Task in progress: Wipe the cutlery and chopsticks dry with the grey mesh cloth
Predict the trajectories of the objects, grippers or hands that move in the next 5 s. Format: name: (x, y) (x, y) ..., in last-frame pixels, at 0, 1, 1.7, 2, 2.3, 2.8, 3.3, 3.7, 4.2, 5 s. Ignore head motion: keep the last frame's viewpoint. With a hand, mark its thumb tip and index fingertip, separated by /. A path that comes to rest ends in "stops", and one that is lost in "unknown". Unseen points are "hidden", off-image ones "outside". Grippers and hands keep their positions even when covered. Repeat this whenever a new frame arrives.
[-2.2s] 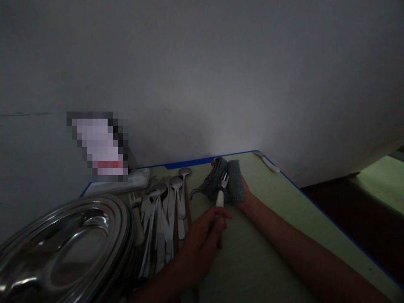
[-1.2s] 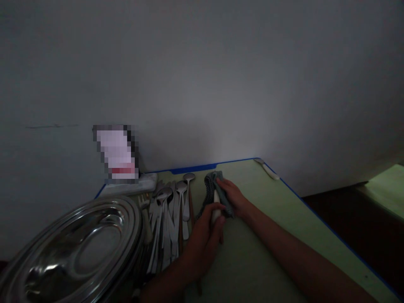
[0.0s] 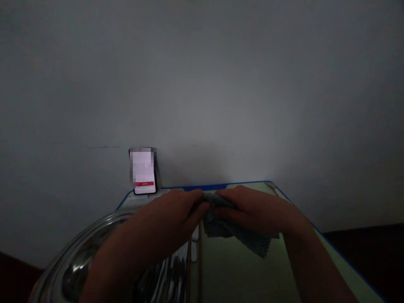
white-handled fork: hidden hidden hidden (209, 216) (210, 215) (211, 212) (208, 216) (208, 216) (205, 196) (197, 178)
grey mesh cloth: (235, 224) (240, 227) (238, 225) (239, 225) (241, 223) (242, 216) (243, 217) (243, 219) (225, 185) (210, 211)
left hand: (209, 206)/(205, 216) (215, 204)/(205, 218) (209, 207)/(196, 222) (212, 209)/(197, 225) (211, 210)/(199, 225) (209, 194)/(211, 196) (210, 198)/(210, 201) (210, 196)/(211, 199) (195, 178)/(194, 180) (195, 178)/(195, 182)
right hand: (217, 213)/(214, 215) (221, 218)/(220, 218) (221, 209)/(218, 215) (224, 211)/(222, 215) (225, 209)/(225, 215) (226, 203)/(226, 209) (227, 203)/(229, 209) (227, 205)/(229, 211) (226, 167)/(224, 181) (203, 196)/(198, 194)

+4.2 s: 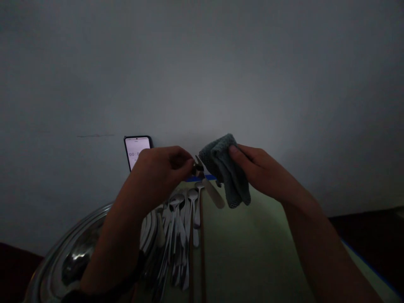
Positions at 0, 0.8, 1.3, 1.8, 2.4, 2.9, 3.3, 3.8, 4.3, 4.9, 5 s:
white-handled fork: (205, 181) (196, 162) (195, 177) (208, 179) (217, 186) (210, 188) (225, 177) (214, 177) (217, 183) (217, 187) (216, 188)
grey mesh cloth: (227, 168) (211, 195) (223, 210) (244, 203) (248, 210) (246, 209) (260, 201) (253, 206) (253, 202) (254, 206) (252, 206)
left hand: (194, 162)/(193, 165) (194, 161)/(194, 166) (203, 182)/(190, 196) (203, 175)/(196, 187) (219, 179)/(202, 198) (213, 181)/(197, 200) (214, 190)/(216, 170) (218, 182)/(207, 184) (209, 188)/(210, 190) (216, 198)/(213, 200) (215, 198)/(213, 200)
right hand: (228, 149)/(226, 165) (203, 179)/(198, 179) (204, 192)/(209, 197) (227, 193)/(227, 195) (231, 196)/(232, 202) (222, 196)/(226, 201) (238, 187)/(232, 193) (230, 196)/(225, 200) (232, 193)/(227, 198) (229, 197)/(224, 199) (227, 196)/(225, 200)

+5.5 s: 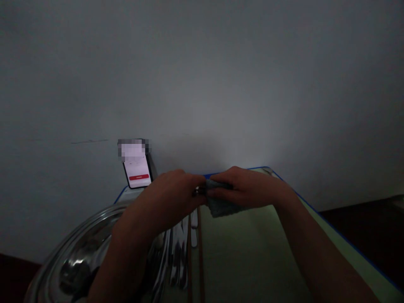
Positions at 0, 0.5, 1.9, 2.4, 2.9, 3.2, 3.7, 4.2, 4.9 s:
white-handled fork: (202, 190) (206, 191) (210, 185) (212, 188) (212, 190) (213, 189) (213, 182) (207, 190) (209, 187)
grey mesh cloth: (226, 201) (235, 202) (243, 204) (244, 206) (246, 210) (246, 208) (243, 198) (241, 214) (240, 211)
left hand: (204, 198)/(206, 198) (206, 198)/(203, 199) (214, 191)/(203, 195) (209, 195)/(202, 201) (211, 197)/(203, 205) (210, 195)/(200, 205) (202, 188)/(206, 183) (206, 194)/(203, 197) (209, 190)/(208, 190)
right hand: (209, 196)/(215, 201) (217, 197)/(218, 197) (220, 194)/(223, 194) (220, 201)/(223, 196) (220, 205)/(223, 200) (221, 203)/(222, 198) (226, 193)/(221, 186) (212, 205)/(222, 208) (214, 203)/(219, 204)

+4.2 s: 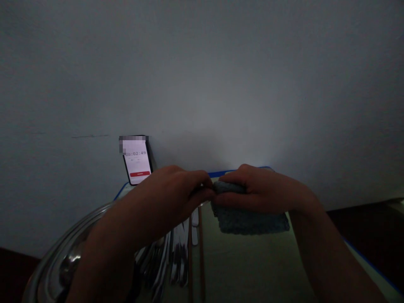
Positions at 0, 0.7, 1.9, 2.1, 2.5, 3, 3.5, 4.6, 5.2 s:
white-handled fork: (211, 189) (214, 186) (215, 188) (212, 187) (217, 188) (202, 181) (205, 176) (188, 148) (195, 175)
grey mesh cloth: (246, 215) (245, 211) (247, 210) (244, 210) (248, 210) (250, 198) (235, 200) (227, 184) (225, 165)
left hand: (210, 193)/(207, 196) (214, 189)/(211, 189) (214, 189)/(207, 189) (212, 188)/(206, 189) (213, 189)/(209, 190) (194, 181)/(193, 184) (201, 174)/(199, 171) (194, 145)/(193, 147) (203, 166)/(203, 163)
right hand: (217, 204)/(226, 207) (219, 203)/(223, 203) (220, 200)/(229, 202) (218, 202)/(227, 203) (225, 202)/(226, 200) (232, 191)/(232, 189) (215, 186)/(222, 188) (220, 158)/(217, 174) (233, 145)/(224, 144)

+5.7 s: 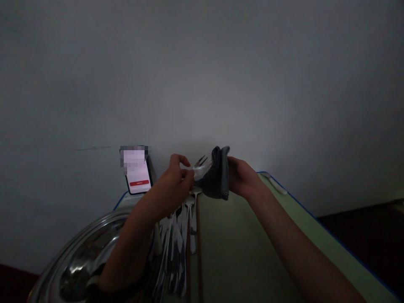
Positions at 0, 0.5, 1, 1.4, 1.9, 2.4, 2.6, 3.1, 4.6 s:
white-handled fork: (193, 171) (193, 174) (193, 182) (191, 186) (198, 170) (206, 165) (206, 167) (208, 175) (225, 212)
grey mesh cloth: (217, 174) (214, 172) (209, 175) (208, 186) (212, 165) (211, 161) (206, 158) (211, 161) (221, 197)
left hand: (196, 174)/(191, 168) (198, 180)/(195, 172) (199, 185)/(196, 180) (194, 190)/(193, 187) (196, 178)/(191, 186) (205, 178)/(201, 179) (206, 182)/(207, 182) (214, 187)/(208, 191) (231, 215)/(232, 225)
right hand: (221, 159)/(217, 158) (220, 156)/(213, 158) (214, 161)/(209, 165) (210, 185)/(200, 170) (219, 154)/(212, 155) (213, 158)/(206, 158) (212, 156)/(205, 156) (213, 160)/(209, 158) (223, 195)/(220, 200)

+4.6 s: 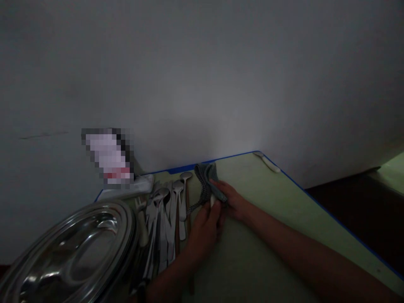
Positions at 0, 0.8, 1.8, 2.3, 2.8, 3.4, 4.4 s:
white-handled fork: (213, 199) (213, 196) (213, 190) (213, 188) (214, 192) (215, 189) (216, 195)
grey mesh cloth: (208, 183) (212, 179) (213, 176) (215, 175) (211, 184) stops
right hand: (210, 181)/(208, 186) (213, 179)/(213, 171) (224, 171)/(219, 170) (225, 170)/(221, 171) (215, 180)/(214, 183) (216, 172)/(212, 178) (211, 181)/(211, 178)

